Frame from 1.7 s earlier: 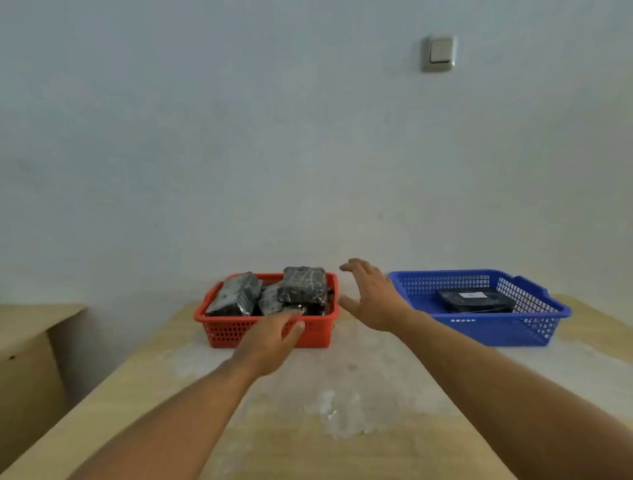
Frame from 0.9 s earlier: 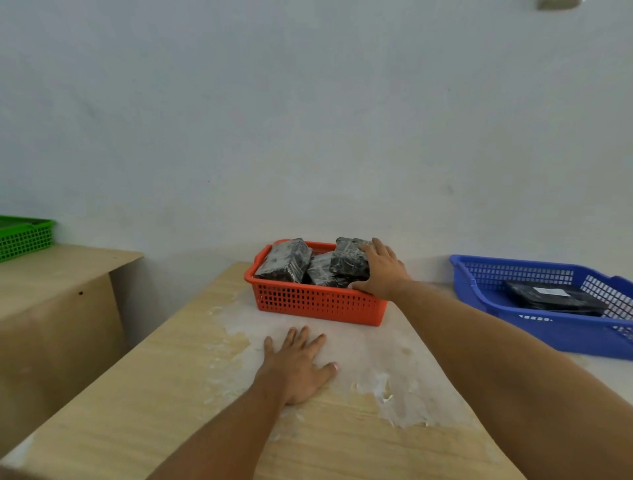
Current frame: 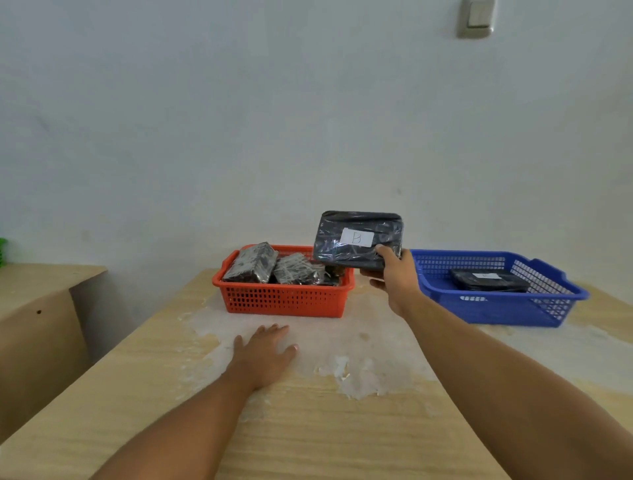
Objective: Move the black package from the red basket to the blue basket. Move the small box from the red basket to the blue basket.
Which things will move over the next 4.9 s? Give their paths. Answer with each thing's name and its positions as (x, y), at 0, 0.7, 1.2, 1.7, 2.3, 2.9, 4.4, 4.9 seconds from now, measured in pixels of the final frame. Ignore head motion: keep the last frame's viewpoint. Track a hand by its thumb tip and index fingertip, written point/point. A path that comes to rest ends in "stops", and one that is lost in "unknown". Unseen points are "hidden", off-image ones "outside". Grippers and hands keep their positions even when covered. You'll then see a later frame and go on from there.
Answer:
black wrapped package labeled B: (358, 240) (478, 253) (486, 268) (473, 269) (480, 270) (496, 268) stops
small dark box labeled B: (334, 272) (334, 272) (334, 272) (334, 272) (334, 272) (334, 272) (416, 256) (433, 258)
left hand: (295, 345)/(286, 326) (409, 282)/(408, 277) (428, 272)/(415, 257) (420, 275)/(414, 257) (420, 265)/(400, 249) (309, 250)/(304, 240) (377, 243)/(382, 242) (419, 264)/(408, 254)
right hand: (379, 248)/(384, 251) (505, 253)/(504, 261) (512, 257)/(518, 270) (465, 277)/(471, 254) (471, 290)/(471, 254) (358, 264)/(357, 250) (415, 256)/(407, 247) (427, 249)/(437, 257)

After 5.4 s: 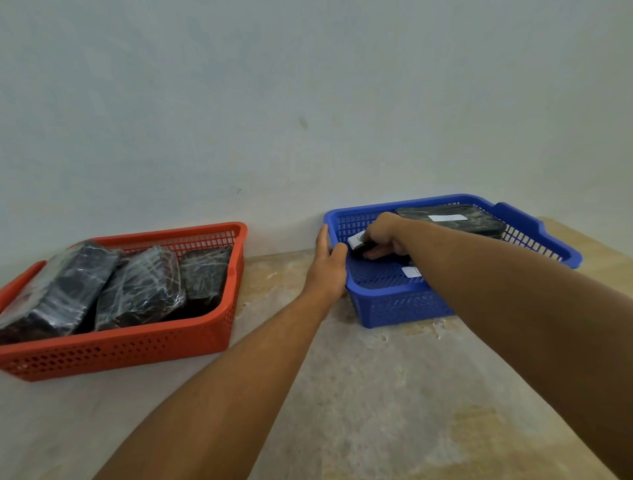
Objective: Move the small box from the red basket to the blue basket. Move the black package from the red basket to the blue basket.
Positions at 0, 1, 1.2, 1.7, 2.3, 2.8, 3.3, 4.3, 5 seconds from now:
black wrapped package labeled B: (141, 287) (141, 287) (135, 288) (119, 291) (168, 218) (222, 215) (411, 216) hidden hidden
left hand: (343, 245)/(328, 223) (283, 224)/(293, 211) (142, 247)/(154, 237) (45, 301)/(42, 280) (45, 302)/(39, 278) (61, 291)/(51, 268) (322, 238)/(311, 217) (350, 254)/(337, 223) (348, 260)/(336, 224)
right hand: (363, 237)/(366, 240) (306, 217)/(309, 220) (227, 277)/(221, 262) (163, 318)/(122, 285) (198, 208)/(214, 217) (254, 207)/(279, 211) (423, 148)/(423, 162) (373, 280)/(388, 264) (410, 271)/(437, 269)

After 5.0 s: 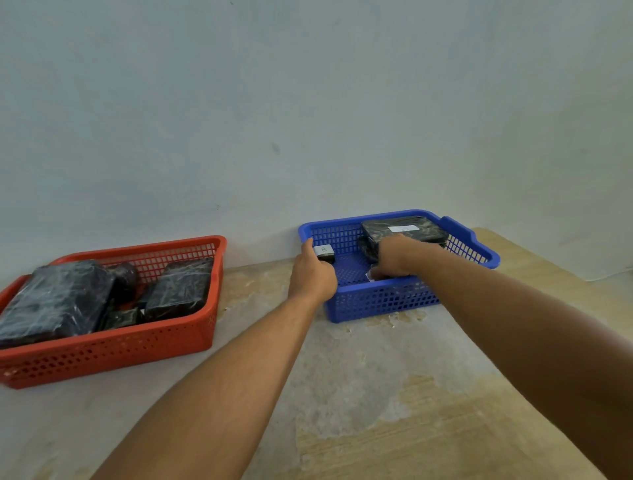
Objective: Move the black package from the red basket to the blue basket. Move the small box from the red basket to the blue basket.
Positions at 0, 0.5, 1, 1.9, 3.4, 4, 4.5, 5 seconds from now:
black wrapped package labeled A: (179, 288) (179, 288) (162, 291) (154, 255) (176, 302) (171, 296) stops
small dark box labeled B: hidden hidden hidden hidden hidden (107, 312) (107, 299) (126, 285)
left hand: (316, 265)/(306, 235) (245, 241)/(254, 231) (89, 303)/(98, 299) (86, 307)/(97, 301) (82, 308)/(96, 303) (25, 307)/(18, 291) (28, 305)/(14, 289) (32, 306)/(20, 290)
right hand: (369, 274)/(390, 271) (312, 250)/(315, 255) (166, 315)/(162, 282) (174, 228)/(181, 227) (133, 309)/(149, 283) (98, 333)/(107, 319) (111, 305)/(97, 285) (136, 303)/(125, 273)

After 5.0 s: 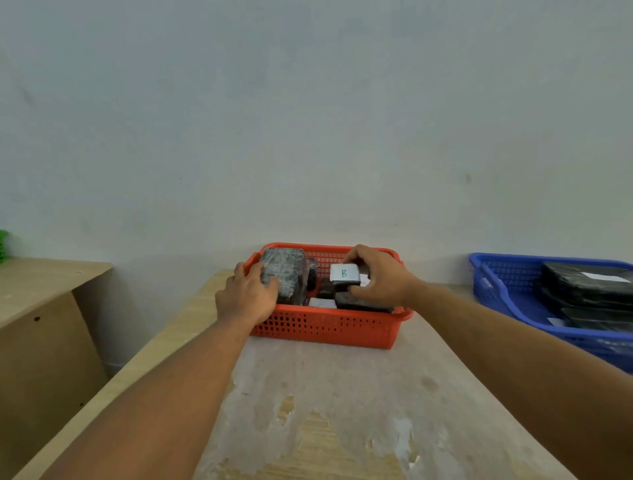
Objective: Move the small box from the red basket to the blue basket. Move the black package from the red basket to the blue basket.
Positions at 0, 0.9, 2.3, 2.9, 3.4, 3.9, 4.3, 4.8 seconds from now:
small dark box labeled B: (344, 276) (522, 300) hidden hidden hidden hidden hidden hidden
small dark box labeled A: hidden hidden hidden (318, 299) (330, 272) (333, 265) (338, 278) (323, 270)
left hand: (272, 276)/(260, 263) (514, 306)/(514, 295) (274, 274)/(269, 262) (283, 272)/(280, 264) stops
right hand: (350, 293)/(345, 267) (533, 306)/(525, 293) (351, 303)/(328, 285) (323, 314)/(305, 302) (332, 283)/(318, 259) (333, 261)/(328, 254) (341, 264)/(327, 268) (318, 259)/(331, 262)

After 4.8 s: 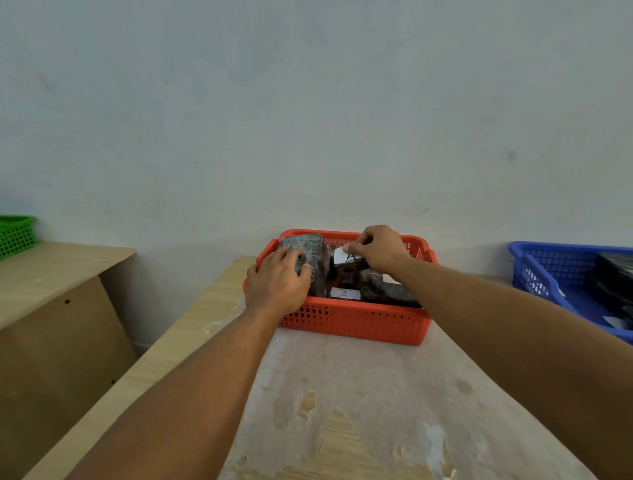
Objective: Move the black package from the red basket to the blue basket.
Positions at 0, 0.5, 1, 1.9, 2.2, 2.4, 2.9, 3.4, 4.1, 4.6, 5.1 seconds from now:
small dark box labeled A: (348, 259) (344, 272) (346, 284) (346, 290) stops
black wrapped package labeled B: (307, 258) (307, 258) (304, 256) (305, 264) (299, 263) (301, 262) (357, 221) (457, 218) outside outside outside
left hand: (306, 263)/(301, 251) (306, 262)/(301, 250) (318, 272)/(297, 248) (287, 247)/(286, 236) (266, 254)/(266, 251) (262, 249)/(266, 253) (284, 257)/(272, 250) (369, 261)/(368, 253) (587, 290)/(556, 264) (565, 300)/(554, 265) (579, 286)/(544, 261)
right hand: (343, 246)/(356, 251) (341, 258)/(354, 259) (351, 273)/(348, 276) (325, 269)/(310, 240) (320, 291)/(284, 270) (314, 293)/(293, 267) (381, 218)/(392, 206) (496, 200)/(494, 204) (606, 252)/(629, 259) (579, 301)/(601, 271) outside

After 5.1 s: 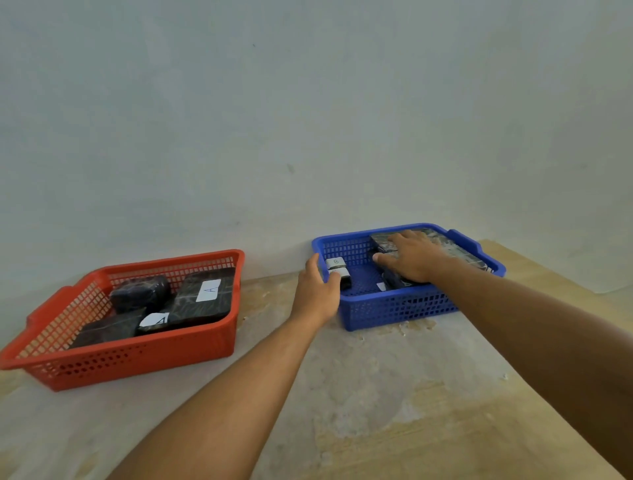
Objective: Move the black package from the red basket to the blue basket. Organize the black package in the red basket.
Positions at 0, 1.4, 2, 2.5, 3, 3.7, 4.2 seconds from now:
small dark box labeled A: hidden hidden (150, 289) (151, 283) (155, 292) (165, 301) (165, 301)
black wrapped block labeled A: (140, 294) (140, 294) (140, 294) (140, 294) (140, 294) (142, 296) (146, 269)
left hand: (334, 270)/(317, 253) (77, 305)/(64, 295) (73, 303)/(63, 294) stops
right hand: (374, 255)/(392, 239) (178, 292)/(166, 299) (167, 286)/(159, 281) (170, 273)/(163, 274) (173, 294)/(162, 290) (162, 304)/(109, 290) (145, 293)/(130, 247)

